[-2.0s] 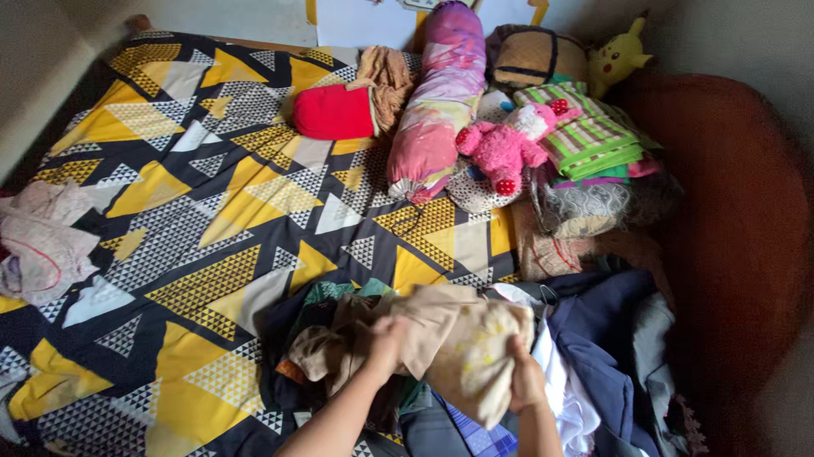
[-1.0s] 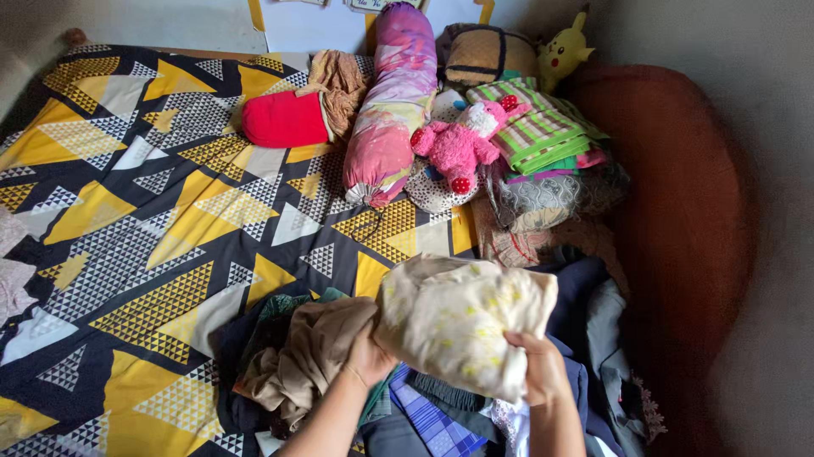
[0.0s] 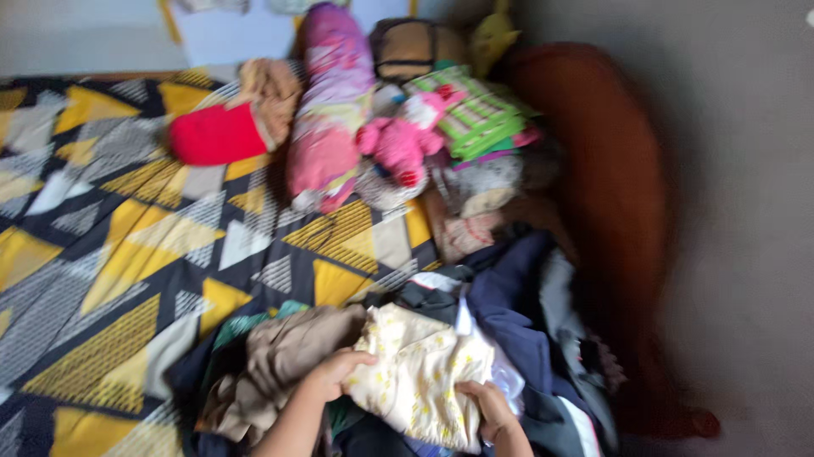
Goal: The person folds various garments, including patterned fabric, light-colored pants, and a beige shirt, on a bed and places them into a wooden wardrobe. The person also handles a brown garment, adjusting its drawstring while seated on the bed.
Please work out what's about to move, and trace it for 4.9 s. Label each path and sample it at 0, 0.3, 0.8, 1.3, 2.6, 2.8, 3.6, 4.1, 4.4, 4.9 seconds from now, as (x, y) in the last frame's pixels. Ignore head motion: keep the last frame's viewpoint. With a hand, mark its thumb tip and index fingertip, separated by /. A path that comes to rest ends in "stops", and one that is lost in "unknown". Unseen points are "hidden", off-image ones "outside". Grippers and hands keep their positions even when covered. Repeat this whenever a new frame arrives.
folded cream shirt with yellow pattern: (420, 374) (473, 433) outside hidden hidden hidden hidden hidden hidden hidden
left hand: (374, 361)/(381, 359) (409, 392)/(434, 390) outside unknown
right hand: (461, 387)/(456, 385) (535, 453)/(514, 429) outside unknown

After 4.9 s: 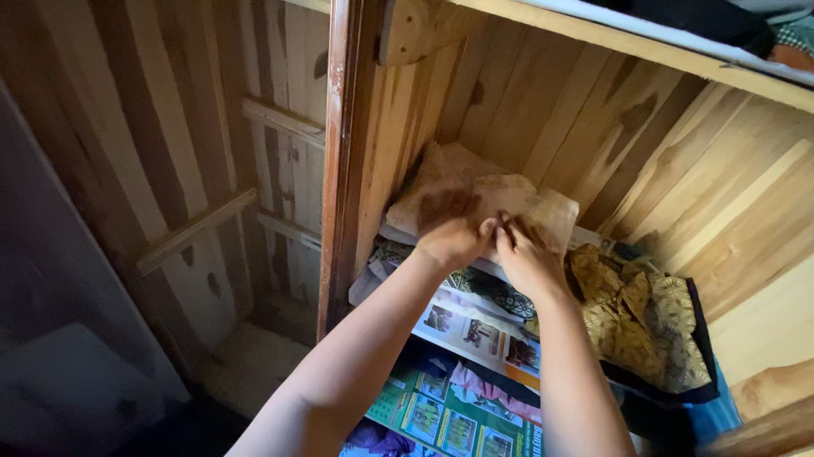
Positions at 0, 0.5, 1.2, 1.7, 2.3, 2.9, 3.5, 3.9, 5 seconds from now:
left hand: (492, 219)/(478, 231) (455, 230)/(437, 201) (428, 233)/(437, 203) (436, 219)/(456, 190) (422, 221)/(422, 212) (437, 260)/(472, 215) (444, 283)/(452, 208) (312, 402)/(304, 357) outside
right hand: (497, 225)/(507, 207) (515, 245)/(531, 229) (538, 288)/(541, 247) (540, 281)/(541, 242) (521, 287)/(528, 242) (511, 302)/(531, 238) (486, 293)/(505, 229) (303, 388)/(296, 352) unknown

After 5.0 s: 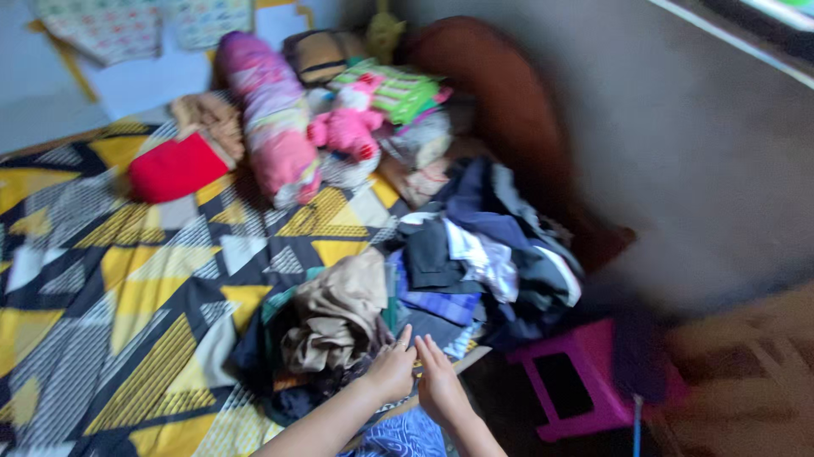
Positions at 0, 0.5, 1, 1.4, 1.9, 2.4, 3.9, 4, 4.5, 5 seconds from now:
beige-brown shirt: (337, 311) (337, 311) (320, 310) (341, 308) (377, 295) (385, 289) (386, 254) (388, 253) (386, 250) (371, 216)
left hand: (410, 374)/(418, 344) (337, 363)/(315, 333) (334, 367)/(330, 357) (312, 337)/(301, 337) (341, 336)/(313, 337) (327, 344)/(327, 350) (359, 233)/(368, 224) (353, 230)/(360, 227) (378, 217)/(369, 217) (279, 152)/(291, 165)
right hand: (432, 378)/(421, 339) (392, 364)/(384, 338) (332, 333)/(337, 295) (377, 286)/(369, 285) (441, 280)/(451, 286) (435, 265)/(429, 264) (410, 221)/(389, 221) (412, 219)/(393, 222) (409, 207)/(394, 213) (442, 171)/(434, 178)

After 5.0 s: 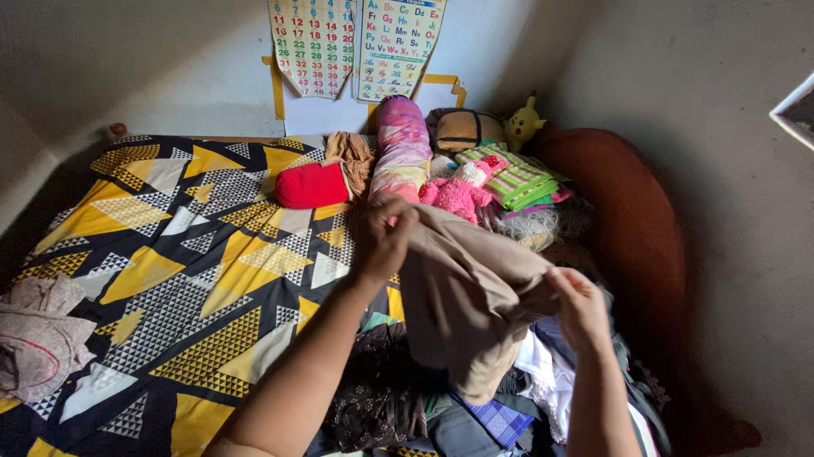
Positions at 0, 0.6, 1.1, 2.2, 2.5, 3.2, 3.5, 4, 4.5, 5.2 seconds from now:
beige-brown shirt: (468, 292) (465, 281) (460, 268) (488, 334) (518, 327) (578, 279) (585, 248) (548, 253) (457, 335) (437, 352)
left hand: (413, 210)/(418, 223) (439, 176)/(451, 184) (391, 122)/(404, 128) (501, 265)/(509, 249) (483, 307)/(477, 275) (468, 195)/(453, 185) (467, 143)/(449, 145) (434, 103)/(417, 113) (442, 227)/(446, 228) (457, 289)/(458, 285)
right hand: (554, 272)/(542, 275) (537, 257)/(540, 245) (543, 275)/(535, 275) (549, 288)/(545, 267) (649, 263)/(618, 247) outside outside (787, 192)/(765, 192) (571, 244)/(548, 250) (475, 309)/(470, 257)

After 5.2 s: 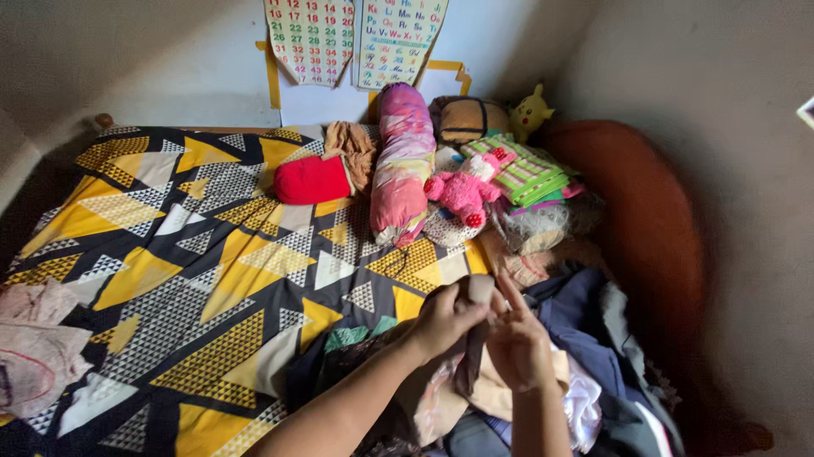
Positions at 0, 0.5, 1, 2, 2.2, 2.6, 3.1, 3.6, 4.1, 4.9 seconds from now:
beige-brown shirt: (460, 374) (498, 371) (491, 375) (491, 381) (490, 375) (491, 379) (489, 372) (496, 385) (495, 387) (494, 373)
left hand: (480, 307)/(480, 302) (505, 279)/(510, 281) (535, 302)/(514, 292) (511, 297)/(515, 297) (501, 287)/(511, 294) (509, 297)/(514, 298) (507, 297)/(503, 291) (518, 304)/(516, 292) (516, 298)/(519, 292) (530, 278)/(526, 275)
right hand: (503, 331)/(494, 274) (507, 323)/(516, 307) (531, 306)/(521, 299) (509, 317)/(521, 303) (512, 313)/(512, 307) (520, 313)/(507, 307) (536, 304)/(529, 303) (536, 307)/(532, 303) (535, 312)/(529, 303) (529, 286)/(535, 281)

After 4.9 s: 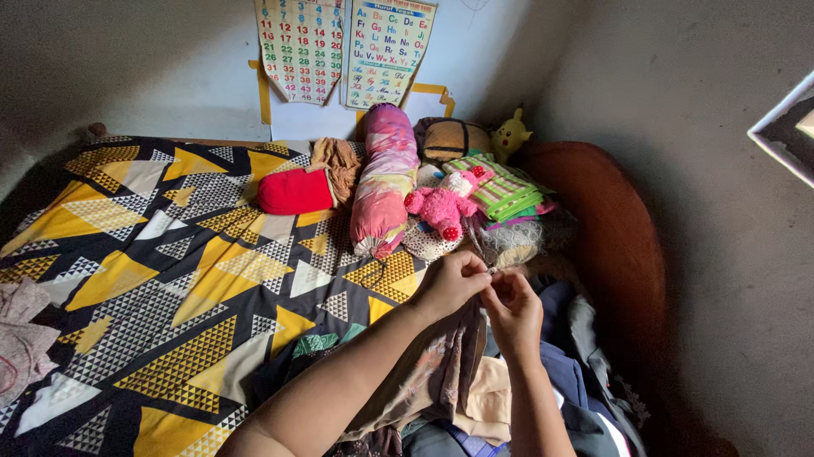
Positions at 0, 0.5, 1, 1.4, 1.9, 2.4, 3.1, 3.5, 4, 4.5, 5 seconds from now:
left hand: (486, 278)/(483, 276) (482, 273)/(478, 272) (493, 290)/(486, 283) (488, 279)/(483, 287) (480, 277)/(481, 286) (484, 313)/(491, 282) (473, 292)/(464, 277) (476, 294)/(475, 290) (476, 291)/(472, 286) (485, 297)/(477, 296) (479, 292)/(475, 289)
right hand: (484, 286)/(489, 281) (494, 285)/(490, 285) (513, 277)/(507, 278) (493, 311)/(490, 308) (497, 314)/(488, 308) (498, 307)/(484, 302) (501, 303)/(491, 301) (493, 300)/(487, 298) (489, 307)/(483, 301) stops

